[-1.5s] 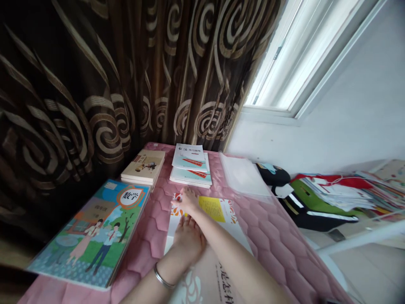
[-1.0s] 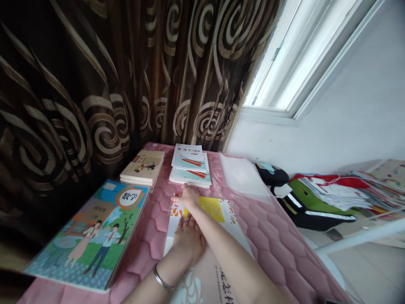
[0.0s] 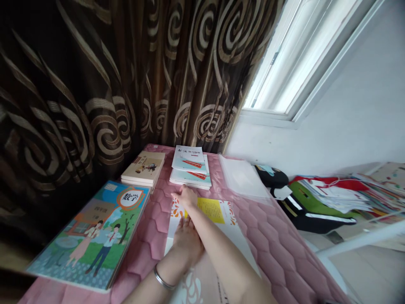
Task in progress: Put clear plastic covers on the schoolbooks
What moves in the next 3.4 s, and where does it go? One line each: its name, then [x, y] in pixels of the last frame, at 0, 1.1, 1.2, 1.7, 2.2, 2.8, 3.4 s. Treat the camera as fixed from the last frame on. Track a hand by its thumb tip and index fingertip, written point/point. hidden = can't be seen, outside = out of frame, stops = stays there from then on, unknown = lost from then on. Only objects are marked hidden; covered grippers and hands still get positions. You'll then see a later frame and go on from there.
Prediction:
left hand: [203, 237]/[199, 220] [233, 234]/[227, 220] [241, 234]/[233, 219] stops
right hand: [173, 193]/[179, 192] [232, 220]/[227, 222] [234, 220]/[228, 221] [229, 200]/[235, 203] [233, 216]/[238, 212] [230, 197]/[237, 198] unknown

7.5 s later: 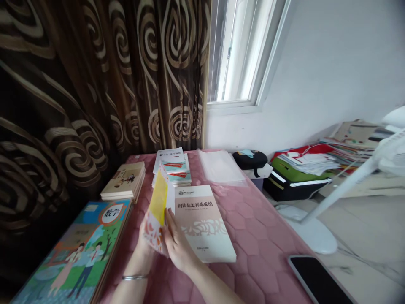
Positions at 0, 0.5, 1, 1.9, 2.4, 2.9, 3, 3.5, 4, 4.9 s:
clear plastic book cover: [158, 207] [186, 209] [200, 220] [198, 222] [189, 224] stops

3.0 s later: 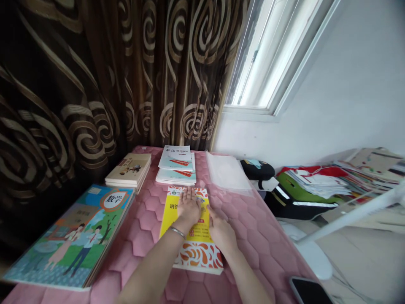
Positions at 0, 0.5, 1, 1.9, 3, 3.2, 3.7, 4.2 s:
yellow book with orange and white pattern: [190, 225] [191, 227] [190, 227] [189, 226] [189, 226] [189, 226] [191, 225] [189, 216]
clear plastic book cover: [189, 223] [190, 225] [189, 225] [188, 224] [188, 224] [188, 224] [190, 223] [188, 215]
left hand: [199, 199]/[192, 190] [189, 210]/[184, 198] [175, 251]/[178, 226] [176, 251]/[178, 227] [170, 216]/[164, 207] [171, 214]/[164, 206] [174, 213]/[168, 204] [175, 210]/[164, 203]
right hand: [212, 218]/[208, 206] [211, 218]/[209, 205] [212, 218]/[209, 205] [182, 223]/[184, 208] [207, 216]/[206, 206] [207, 216]/[206, 205] [209, 216]/[209, 204] [208, 213]/[208, 208]

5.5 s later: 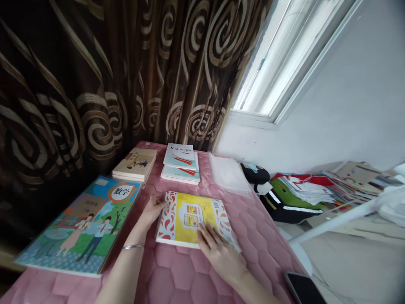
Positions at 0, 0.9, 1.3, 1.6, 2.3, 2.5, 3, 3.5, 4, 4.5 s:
clear plastic book cover: [196, 216] [195, 222] [194, 183] [185, 174] [192, 182] stops
left hand: [166, 201]/[163, 199] [164, 201]/[170, 196] [160, 195]/[160, 193] [169, 203]/[165, 193] [167, 202]/[165, 194] [168, 202]/[166, 195] [167, 201]/[165, 194] [168, 202]/[165, 196] [169, 208]/[165, 207] [171, 203]/[167, 208]
right hand: [207, 243]/[196, 235] [209, 254]/[198, 245] [217, 176]/[211, 178] [203, 159]/[201, 161] [230, 203]/[227, 203] [230, 213]/[226, 220] [227, 214]/[223, 216] [227, 212]/[224, 215] [228, 215]/[223, 219] [227, 217]/[222, 219]

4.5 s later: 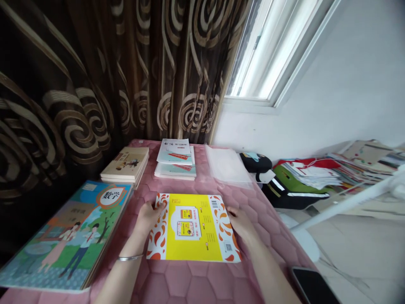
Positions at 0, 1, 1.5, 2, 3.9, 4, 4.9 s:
left hand: [164, 203]/[160, 209] [160, 203]/[158, 207] [159, 203]/[157, 205] [161, 203]/[160, 204] [157, 196]/[163, 200] [164, 200]/[166, 200] [162, 179]/[161, 180]

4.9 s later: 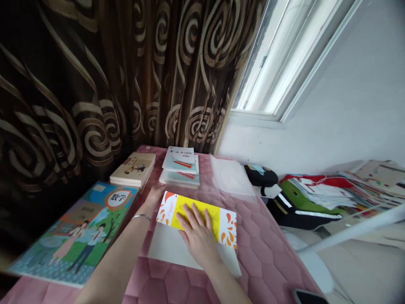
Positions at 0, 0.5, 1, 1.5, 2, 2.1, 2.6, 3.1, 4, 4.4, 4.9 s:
left hand: [167, 185]/[166, 185] [165, 198]/[165, 189] [168, 200]/[165, 187] [167, 199]/[165, 187] [167, 198]/[165, 188] [167, 198]/[165, 188] [167, 197]/[164, 188] [167, 197]/[164, 188] [168, 198]/[165, 189] [167, 198]/[165, 190] [170, 199]/[167, 190]
right hand: [183, 229]/[176, 214] [181, 231]/[176, 215] [182, 228]/[176, 215] [197, 218]/[189, 211] [219, 205]/[223, 196] [219, 204]/[224, 195] [221, 205]/[228, 194] [221, 205]/[229, 194] [223, 205]/[228, 194] [223, 206]/[227, 196] [222, 205]/[227, 197]

